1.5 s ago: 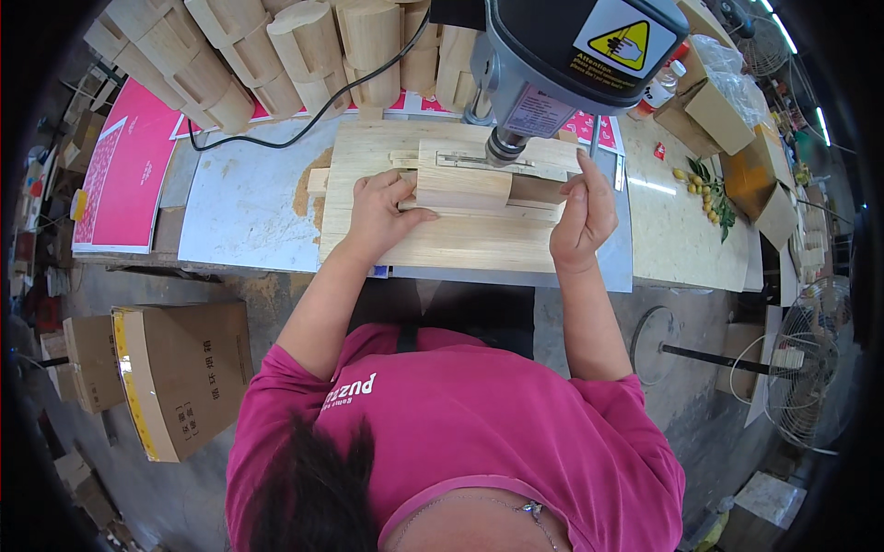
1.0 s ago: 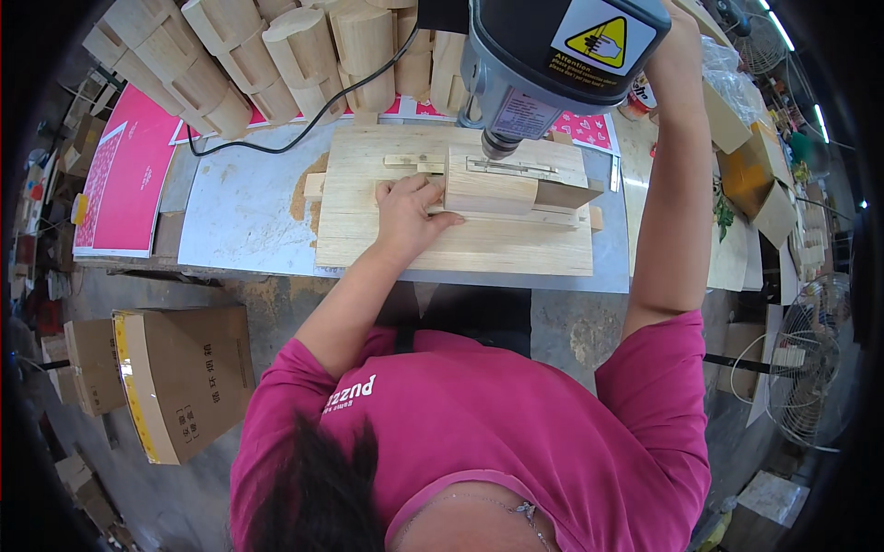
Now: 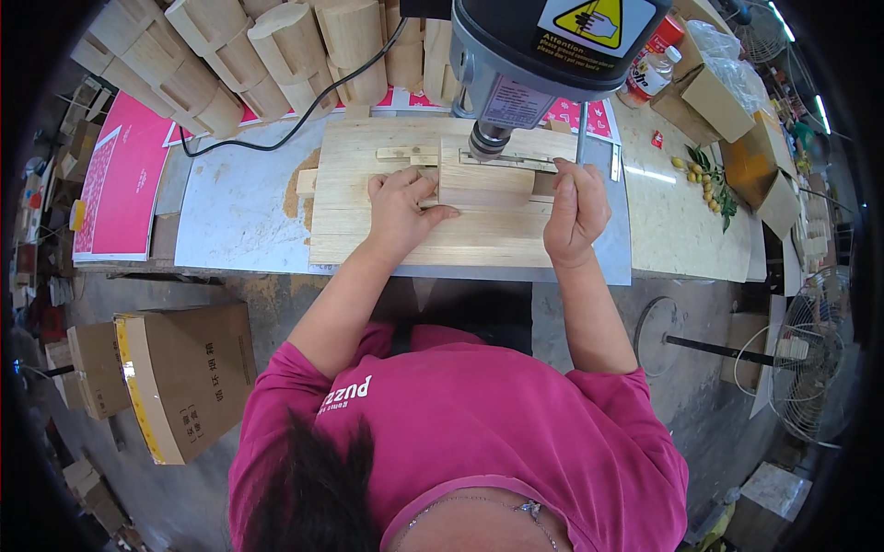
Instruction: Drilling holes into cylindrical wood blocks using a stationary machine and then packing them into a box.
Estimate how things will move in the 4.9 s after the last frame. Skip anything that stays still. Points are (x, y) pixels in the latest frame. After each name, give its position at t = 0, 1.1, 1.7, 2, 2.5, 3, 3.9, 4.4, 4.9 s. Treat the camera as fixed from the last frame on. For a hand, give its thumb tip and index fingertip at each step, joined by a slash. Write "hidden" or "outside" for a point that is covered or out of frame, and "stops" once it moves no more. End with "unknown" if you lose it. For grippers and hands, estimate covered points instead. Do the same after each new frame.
grooved cylindrical wood block: (486, 174) (347, 247) (315, 314) (403, 290) (475, 200) (455, 166) (449, 174) (452, 175) (487, 174)
wooden drilling jig with guide strip: (544, 188) (548, 276) (463, 301) (498, 264) (543, 214) (523, 180) (525, 185) (526, 185) (558, 187)
drill press feed lever with red knob: (581, 134) hidden hidden hidden hidden hidden (609, 120) (586, 133) (593, 132)
left hand: (451, 216)/(443, 178) (322, 265)/(320, 247) (261, 286)/(282, 307) (356, 299)/(367, 287) (439, 257)/(424, 196) (417, 215)/(411, 172) (413, 219)/(405, 180) (415, 218)/(408, 182) (448, 217)/(441, 179)
right hand: (566, 177)/(562, 161) (585, 257)/(582, 242) (512, 301)/(510, 274) unknown

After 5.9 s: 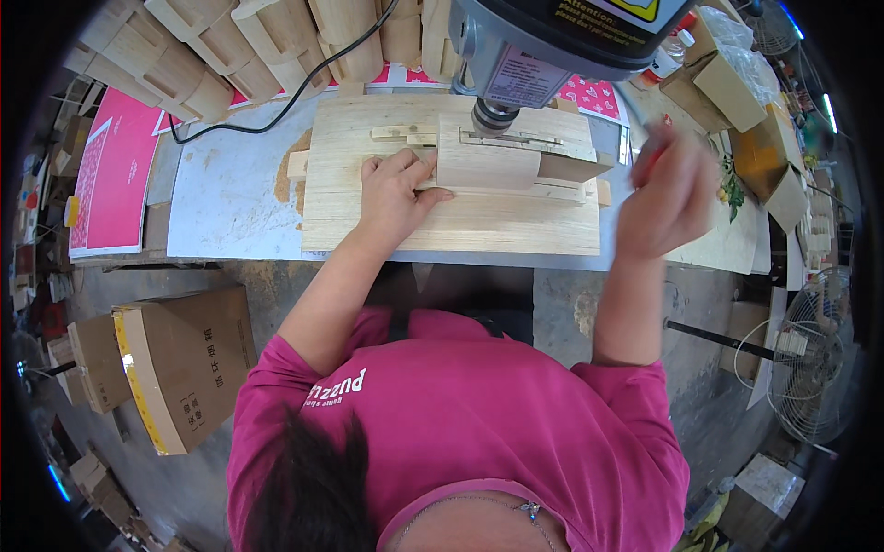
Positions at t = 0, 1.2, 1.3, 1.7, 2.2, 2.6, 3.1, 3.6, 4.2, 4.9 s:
grooved cylindrical wood block: (488, 155) (208, 249) (193, 263) (204, 241) (208, 235) (105, 193) (119, 136) (121, 128) stops
wooden drilling jig with guide strip: (565, 171) (509, 260) (499, 258) (492, 254) (504, 249) (505, 255) (513, 265) (509, 266) (493, 256) (479, 262)
left hand: (448, 196)/(434, 171) (198, 245)/(195, 236) (200, 256)/(187, 249) (241, 250)/(199, 230) (237, 257)/(198, 232) (130, 193)/(108, 194) (134, 132)/(117, 141) (138, 117)/(112, 146) unknown
right hand: (664, 136)/(648, 117) (545, 223)/(542, 225) (535, 220)/(532, 227) (526, 217)/(524, 221) (535, 213)/(535, 215) (536, 223)/(539, 222) (538, 238)/(545, 235) (534, 237)/(540, 234) (522, 233)/(527, 230) (509, 238)/(514, 232)

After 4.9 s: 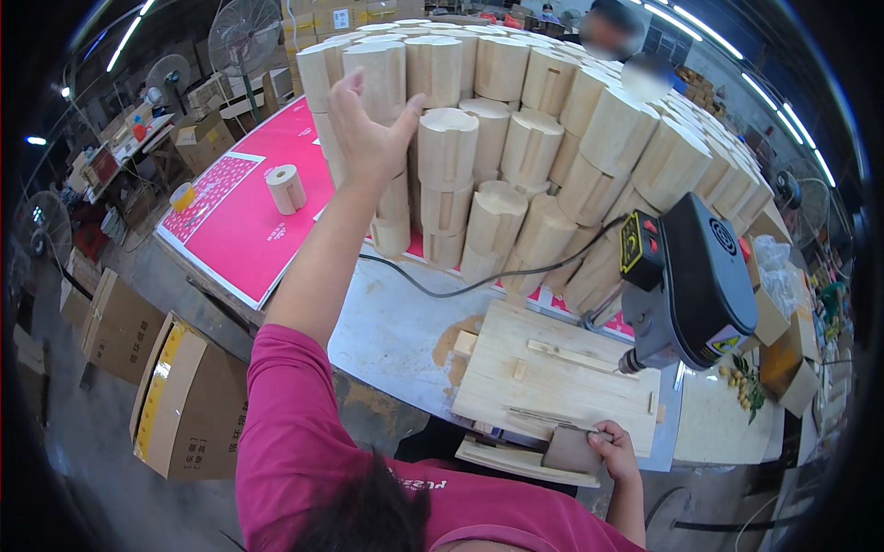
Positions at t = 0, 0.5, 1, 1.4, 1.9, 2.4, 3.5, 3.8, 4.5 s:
grooved cylindrical wood block: (447, 148) (443, 140) (506, 317) (503, 422) (541, 421) (588, 390) (568, 369) stops
wooden drilling jig with guide strip: (561, 451) (559, 452) (597, 435) (596, 442) (594, 438) (629, 414) (618, 389) stops
drill press feed lever with red knob: hidden hidden hidden hidden hidden hidden (732, 271) (725, 301) (667, 366)
left hand: (416, 100)/(358, 75) (460, 163)/(416, 136) (504, 295)/(500, 270) (520, 410)/(521, 391) (524, 365)/(530, 358) (560, 421)/(561, 375) (536, 395)/(540, 370) stops
right hand: (589, 437)/(592, 434) (584, 439)/(586, 434) (627, 442)/(630, 427) (628, 442)/(631, 427) (607, 439)/(616, 425) (637, 414)/(651, 399) (752, 290)/(746, 282) (750, 286)/(735, 292) (658, 395)/(660, 384)

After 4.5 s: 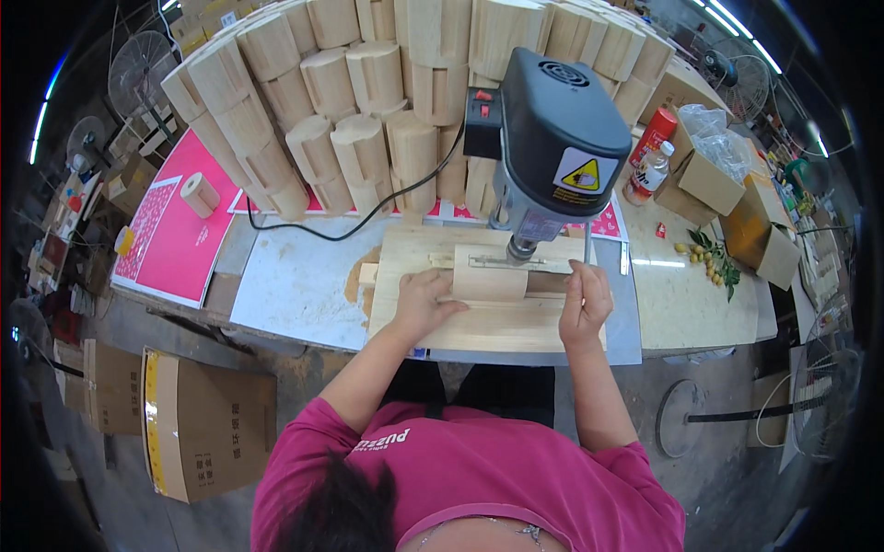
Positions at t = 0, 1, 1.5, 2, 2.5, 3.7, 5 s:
grooved cylindrical wood block: (489, 275) (512, 273) (516, 274) (514, 273) (491, 302) (494, 312) (487, 272)
wooden drilling jig with guide strip: (544, 284) (569, 281) (560, 281) (573, 281) (555, 318) (550, 329) (549, 282)
drill press feed lever with red knob: (587, 243) (610, 208) (588, 236) (634, 115) (634, 126) hidden (633, 170)
left hand: (461, 310)/(458, 281) (484, 306)/(481, 285) (487, 307)/(481, 287) (486, 306)/(484, 277) (460, 327)/(457, 305) (468, 333)/(463, 309) (461, 309)/(456, 277)
right hand: (578, 275)/(576, 262) (631, 201)/(628, 217) (577, 272)/(573, 261) (621, 100)/(616, 113) (574, 313)/(577, 296) (562, 328)/(568, 313) (635, 140)/(635, 144)

